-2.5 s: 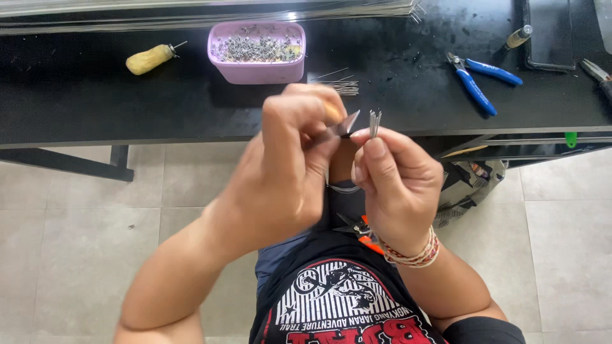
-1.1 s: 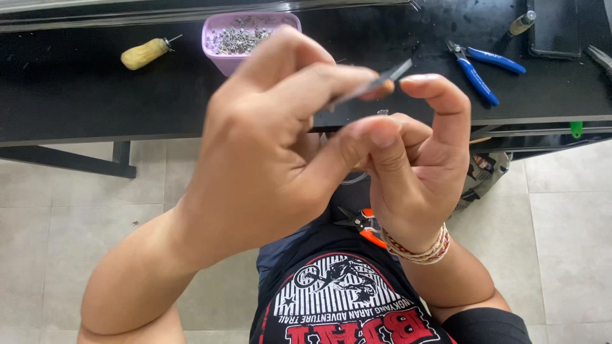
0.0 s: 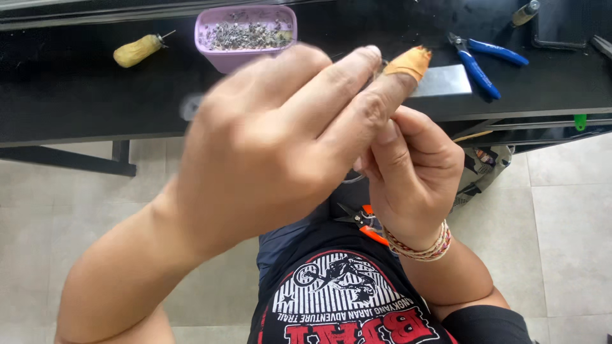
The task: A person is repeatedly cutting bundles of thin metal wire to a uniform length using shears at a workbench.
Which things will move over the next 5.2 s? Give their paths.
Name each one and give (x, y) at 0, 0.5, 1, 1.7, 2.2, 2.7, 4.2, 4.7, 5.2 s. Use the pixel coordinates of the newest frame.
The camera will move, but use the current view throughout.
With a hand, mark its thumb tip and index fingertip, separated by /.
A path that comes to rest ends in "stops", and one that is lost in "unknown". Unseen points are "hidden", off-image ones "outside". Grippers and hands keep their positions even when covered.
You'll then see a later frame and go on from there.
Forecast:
steel ruler: (435, 82) (456, 87) (375, 75) (266, 194) (250, 207) (262, 207) (276, 203) (273, 208) (281, 214)
bundle of long thin wires: (354, 179) (372, 143) (394, 103) (310, 153) (281, 199) (285, 206) (296, 177) (296, 183) (308, 186)
orange-handled shears: (367, 224) (367, 224) (367, 224) (367, 224) (367, 224) (367, 224) (367, 224) (361, 204) (257, 210)
left hand: (383, 115)/(421, 41) (399, 104)/(430, 46) (397, 109)/(386, 103) (260, 200)/(271, 189) (260, 171)/(266, 221) (259, 204)/(260, 241) (271, 207)/(277, 189) (268, 213)/(282, 210) (275, 216)/(289, 212)
right hand: (387, 129)/(374, 113) (390, 126)/(377, 117) (391, 128)/(372, 122) (316, 135)/(312, 144) (303, 190)/(298, 199) (289, 201)/(291, 210) (321, 220)/(320, 187) (379, 223)/(396, 194) (321, 229)/(306, 210)

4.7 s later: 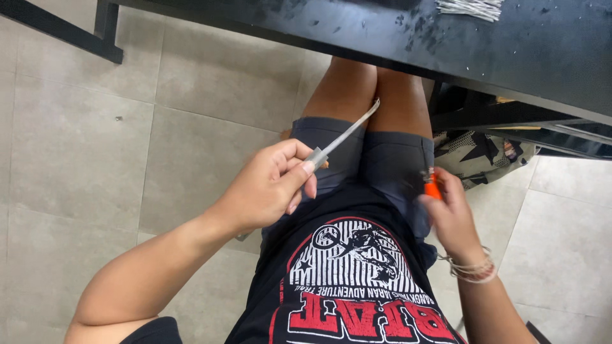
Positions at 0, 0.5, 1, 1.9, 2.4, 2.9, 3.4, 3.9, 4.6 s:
steel ruler: (314, 160) (323, 169) (323, 172) (330, 174) (354, 91) outside outside (431, 113) (510, 97)
bundle of long thin wires: (344, 135) (360, 142) (361, 145) (408, 104) (408, 104) (408, 104) (371, 133) (528, 94) outside
orange-handled shears: (430, 186) (367, 191) (361, 192) (367, 189) (404, 201) (409, 205) stops
left hand: (307, 164)/(322, 164) (317, 170)/(333, 169) (317, 173)/(334, 176) (322, 174)/(336, 176) (448, 22)/(491, 32) (489, 4)/outside outside (456, 116)/(470, 88) (588, 115)/(572, 122)
right hand: (409, 199)/(434, 172) (364, 197)/(347, 170) (356, 203)/(346, 172) (362, 202)/(354, 171) (391, 212)/(393, 184) (420, 150)/(417, 124) (375, 113)/(366, 115) (434, 121)/(430, 120) (490, 161)/(492, 126)

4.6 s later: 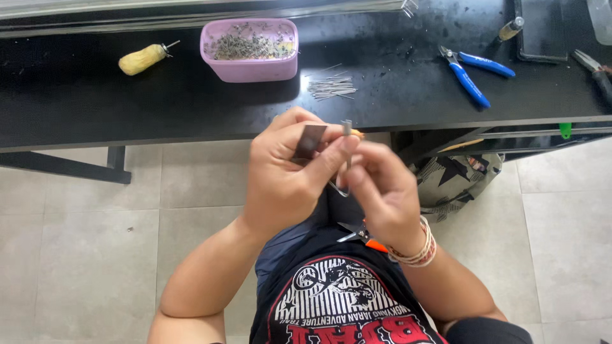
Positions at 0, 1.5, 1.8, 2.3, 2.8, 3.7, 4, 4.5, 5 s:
steel ruler: (309, 141) (411, 114) (377, 102) (350, 129) (254, 203) (229, 233) (246, 222) (247, 217) (274, 214)
bundle of long thin wires: (347, 153) (356, 191) (384, 129) (314, 160) (268, 180) (211, 231) (224, 228) (240, 190) (275, 183)
left hand: (351, 139)/(348, 144) (378, 135)/(398, 89) (353, 99)/(386, 77) (357, 129)/(358, 124) (247, 207)/(259, 196) (221, 204)/(251, 242) (240, 229)/(251, 245) (239, 227)/(244, 247) (268, 224)/(273, 209)
right hand: (343, 178)/(339, 156) (377, 143)/(365, 135) (382, 138)/(361, 129) (363, 148)/(354, 142) (304, 165)/(300, 167) (264, 217)/(272, 226) (268, 218)/(269, 226) (285, 197)/(285, 187) (273, 200)/(289, 223)

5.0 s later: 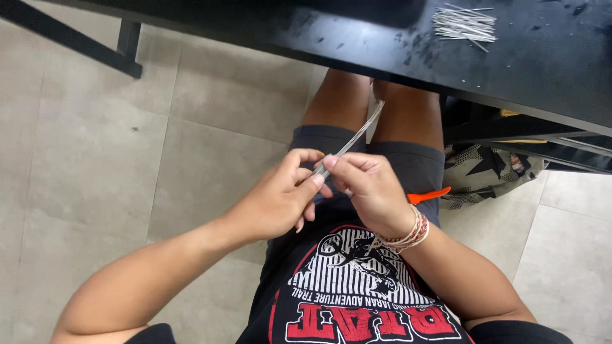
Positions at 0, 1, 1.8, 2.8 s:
steel ruler: (321, 169) (326, 162) (333, 172) (335, 180)
bundle of long thin wires: (354, 140) (352, 138) (364, 146) (369, 146)
orange-handled shears: (421, 198) (459, 191) (366, 184) (368, 190)
left hand: (313, 180)/(320, 163) (317, 165)/(329, 167) (332, 174)/(339, 182) (330, 181)/(343, 184)
right hand: (328, 154)/(342, 186) (445, 193)/(452, 183) (368, 199)/(354, 173) (363, 207)/(358, 179)

